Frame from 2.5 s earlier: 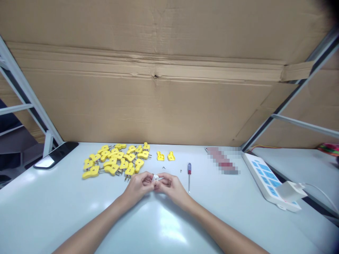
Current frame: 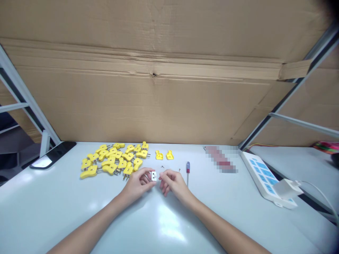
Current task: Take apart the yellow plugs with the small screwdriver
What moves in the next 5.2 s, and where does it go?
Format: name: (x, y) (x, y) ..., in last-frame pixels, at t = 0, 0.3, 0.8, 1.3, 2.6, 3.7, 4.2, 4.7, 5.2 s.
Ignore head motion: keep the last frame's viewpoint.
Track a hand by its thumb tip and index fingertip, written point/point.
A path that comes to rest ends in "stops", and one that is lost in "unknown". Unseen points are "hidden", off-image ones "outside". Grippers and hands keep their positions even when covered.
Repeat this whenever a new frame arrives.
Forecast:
left hand: (156, 183)/(155, 173) (156, 185)/(158, 176) (153, 180)/(154, 178) (155, 181)/(156, 179) (155, 177)/(157, 179) (157, 183)/(158, 181) (155, 185)/(157, 181) (154, 183)/(157, 178) (155, 185)/(158, 173)
right hand: (158, 173)/(160, 180) (154, 179)/(155, 184) (157, 183)/(153, 183) (154, 184)/(152, 180) (151, 183)/(153, 179) (154, 187)/(155, 183) (157, 187)/(155, 182) (153, 184)/(153, 180) (159, 177)/(154, 174)

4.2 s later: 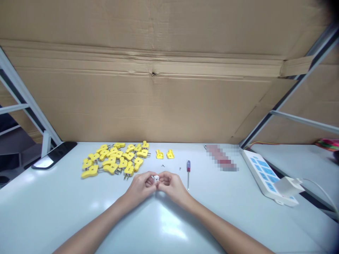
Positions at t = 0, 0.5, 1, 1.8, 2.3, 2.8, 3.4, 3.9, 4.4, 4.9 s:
left hand: (156, 184)/(158, 180) (155, 182)/(158, 177) (156, 184)/(158, 173) (158, 184)/(154, 173) (156, 181)/(155, 171) (156, 179)/(164, 178) (159, 181)/(160, 172) (159, 181)/(156, 179) (160, 180)/(159, 185) (157, 176)/(158, 173)
right hand: (157, 186)/(155, 181) (154, 183)/(154, 179) (159, 177)/(155, 173) (158, 181)/(156, 173) (162, 180)/(161, 182) (164, 178)/(160, 179) (162, 182)/(160, 188) (160, 179)/(162, 189) (157, 183)/(156, 194) (158, 177)/(158, 189)

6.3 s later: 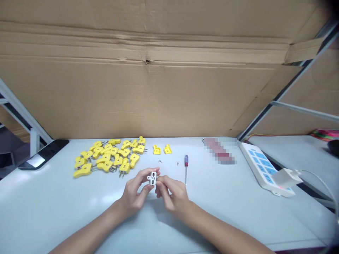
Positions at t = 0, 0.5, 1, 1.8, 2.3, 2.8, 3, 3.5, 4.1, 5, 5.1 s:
white plug insert with metal pins: (153, 179) (151, 174) (148, 167) (152, 174) (152, 177) (152, 180) (152, 180) (153, 180) (153, 178) (153, 173) (154, 174)
left hand: (150, 184)/(155, 171) (151, 180)/(154, 168) (145, 167)/(154, 165) (151, 169)/(158, 179) (153, 173)/(153, 177) (155, 184)/(151, 179) (155, 183)/(151, 179) (156, 183)/(151, 180) (155, 181)/(152, 178) (155, 174)/(155, 179) (155, 176)/(153, 181)
right hand: (160, 182)/(155, 193) (157, 180)/(150, 182) (159, 170)/(155, 178) (157, 171)/(155, 171) (152, 179)/(154, 178) (151, 183)/(154, 180) (152, 183)/(154, 180) (152, 183)/(154, 181) (153, 181)/(155, 179) (157, 166)/(155, 173) (157, 165)/(154, 174)

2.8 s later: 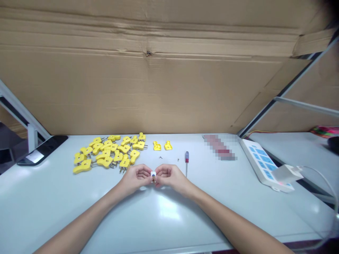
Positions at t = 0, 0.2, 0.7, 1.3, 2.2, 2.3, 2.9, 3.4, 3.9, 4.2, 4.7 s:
white plug insert with metal pins: (153, 176) (153, 176) (154, 176) (154, 173) (154, 169) (154, 170) (152, 173) (160, 162) (181, 149) (171, 157) (145, 160)
pile of yellow plugs: (110, 152) (110, 152) (110, 152) (110, 152) (110, 152) (110, 152) (110, 152) (110, 152) (105, 152) (98, 154) (96, 156)
left hand: (156, 180)/(152, 175) (156, 179)/(152, 175) (157, 179)/(152, 175) (156, 177)/(152, 174) (156, 170)/(155, 175) (156, 172)/(154, 177) (154, 171)/(151, 177) (145, 155)/(148, 149) (143, 143)/(143, 137) (135, 144)/(136, 139) (144, 161)/(150, 150)
right hand: (152, 179)/(155, 176) (152, 178)/(155, 176) (152, 179)/(155, 177) (154, 177)/(155, 174) (158, 162)/(155, 168) (158, 161)/(155, 170) (153, 168)/(156, 174) (161, 157)/(164, 164) (181, 145)/(182, 152) (173, 152)/(174, 158) (150, 154)/(153, 160)

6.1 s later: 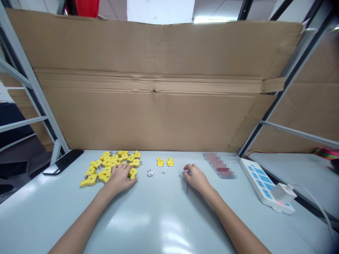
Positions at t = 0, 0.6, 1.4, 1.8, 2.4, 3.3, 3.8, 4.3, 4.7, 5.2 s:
small screwdriver with red and blue handle: (188, 176) (188, 176) (170, 175) (169, 177) (165, 179) (161, 180) (163, 178) (164, 176) (165, 178) (163, 179)
yellow two-pin plug: (132, 173) (145, 185) (158, 197) (158, 198) (159, 196) stops
left hand: (135, 178)/(134, 170) (143, 192)/(152, 178) (156, 200)/(156, 199) stops
right hand: (186, 172)/(184, 171) (186, 172)/(187, 170) (176, 166)/(181, 162) (173, 171)/(175, 166) (167, 179)/(167, 174) (164, 183)/(162, 174) (168, 180)/(164, 170) (168, 177)/(167, 165) (168, 178)/(166, 171) (165, 180)/(164, 171)

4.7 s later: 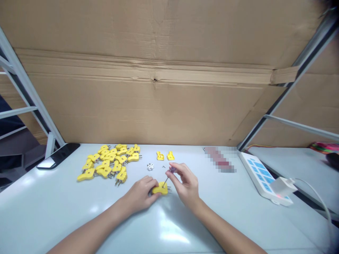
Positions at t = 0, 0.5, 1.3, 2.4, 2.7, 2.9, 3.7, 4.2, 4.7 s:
right hand: (170, 173)/(168, 166) (167, 175)/(166, 166) (170, 175)/(166, 164) (170, 172)/(169, 159) (167, 175)/(167, 165) (169, 176)/(165, 162) (166, 178)/(165, 167) (166, 179)/(166, 166) (170, 177)/(166, 167)

